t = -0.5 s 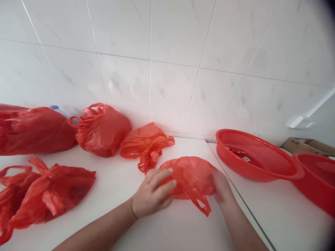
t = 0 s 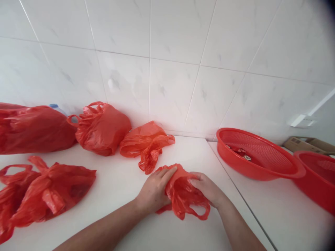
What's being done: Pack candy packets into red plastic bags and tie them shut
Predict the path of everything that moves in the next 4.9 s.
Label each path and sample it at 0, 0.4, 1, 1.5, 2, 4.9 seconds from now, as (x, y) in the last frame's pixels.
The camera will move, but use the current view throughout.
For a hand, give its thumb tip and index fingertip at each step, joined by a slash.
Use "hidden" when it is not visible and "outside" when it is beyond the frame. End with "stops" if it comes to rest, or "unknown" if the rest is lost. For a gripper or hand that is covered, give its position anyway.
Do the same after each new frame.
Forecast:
red plastic bag: (184, 192) (177, 184) (178, 180) (177, 192) (178, 187) (179, 190)
left hand: (175, 190)/(178, 171) (163, 167)/(164, 166) (150, 156)/(156, 157) (163, 167)/(165, 172) (160, 167)/(164, 167) (163, 169)/(165, 167)
right hand: (189, 180)/(188, 184) (204, 169)/(205, 167) (184, 188)/(183, 171) (195, 194)/(189, 190) (218, 163)/(211, 162) unknown

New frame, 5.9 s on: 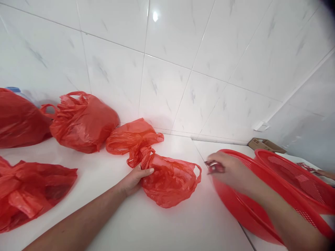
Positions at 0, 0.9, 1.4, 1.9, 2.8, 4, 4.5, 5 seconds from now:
red plastic bag: (170, 181) (170, 181) (167, 180) (168, 179) (168, 179) (170, 178) (156, 165) (194, 185)
handful of red candy packets: (215, 167) (162, 178) (162, 178) (162, 178) (162, 178) (162, 178) hidden hidden
left hand: (154, 170)/(158, 165) (155, 170)/(159, 163) (156, 169)/(160, 164) (156, 170)/(161, 163) (156, 171)/(161, 164) (162, 169)/(162, 161) (123, 152)/(125, 141) (153, 138)/(148, 136)

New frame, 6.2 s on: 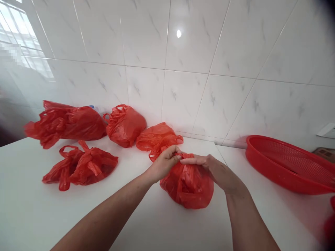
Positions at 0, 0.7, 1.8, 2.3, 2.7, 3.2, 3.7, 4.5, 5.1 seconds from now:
red plastic bag: (188, 183) (186, 181) (188, 178) (194, 186) (168, 188) (108, 147) stops
red plastic bag: (160, 148) (160, 148) (160, 148) (160, 148) (160, 148) (160, 148) (168, 164) (180, 154) (183, 163)
left hand: (182, 155)/(181, 159) (187, 161)/(186, 161) (170, 176)/(168, 178) (192, 203)/(193, 164) (163, 183)/(169, 182) (111, 150)/(109, 137) (167, 169)/(173, 157) (165, 152)/(163, 157) (175, 164)/(173, 166)
right hand: (198, 158)/(188, 169) (195, 155)/(188, 148) (206, 153)/(206, 150) (200, 160)/(199, 161) (197, 163)/(197, 163) (175, 164)/(173, 156) (174, 176)/(168, 174) (208, 166)/(208, 167) (187, 172)/(187, 171)

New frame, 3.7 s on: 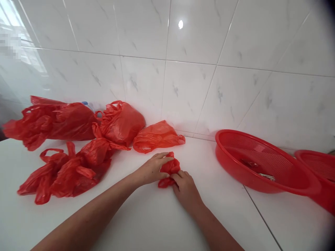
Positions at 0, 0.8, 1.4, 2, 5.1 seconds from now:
red plastic bag: (170, 171) (183, 160) (187, 171) (187, 168) (193, 191)
left hand: (168, 175)/(175, 161) (166, 157)/(163, 162) (178, 171)/(175, 172) (174, 167)/(172, 167) (184, 191)/(189, 191)
right hand: (176, 183)/(169, 181) (215, 173)/(215, 173) (192, 180)/(191, 178) (197, 181)/(202, 174) (206, 178)/(207, 178)

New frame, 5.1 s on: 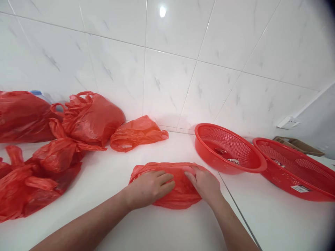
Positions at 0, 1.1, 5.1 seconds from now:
red plastic bag: (175, 185) (164, 162) (166, 173)
red plastic colander basket: (228, 150) (236, 150) (327, 199)
left hand: (166, 187)/(171, 186) (146, 155)/(147, 152) (147, 162)/(149, 157)
right hand: (187, 170)/(188, 170) (228, 176)/(225, 169) unknown

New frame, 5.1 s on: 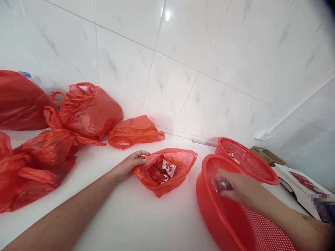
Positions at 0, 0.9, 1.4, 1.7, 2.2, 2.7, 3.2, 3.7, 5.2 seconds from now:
red plastic bag: (165, 172) (163, 172) (174, 173) (175, 170) (176, 161) (172, 186) (171, 192) (171, 187) (175, 185)
handful of red and white candy packets: (163, 170) (163, 170) (163, 170) (165, 173) (167, 178) (171, 186) hidden hidden hidden
left hand: (148, 161)/(149, 155) (147, 160)/(148, 154) (159, 188)/(163, 161) (147, 160)/(148, 159) (142, 122)/(144, 122) (166, 142)/(167, 136) (174, 163)/(183, 152) (167, 160)/(168, 165) (170, 184)/(171, 190)

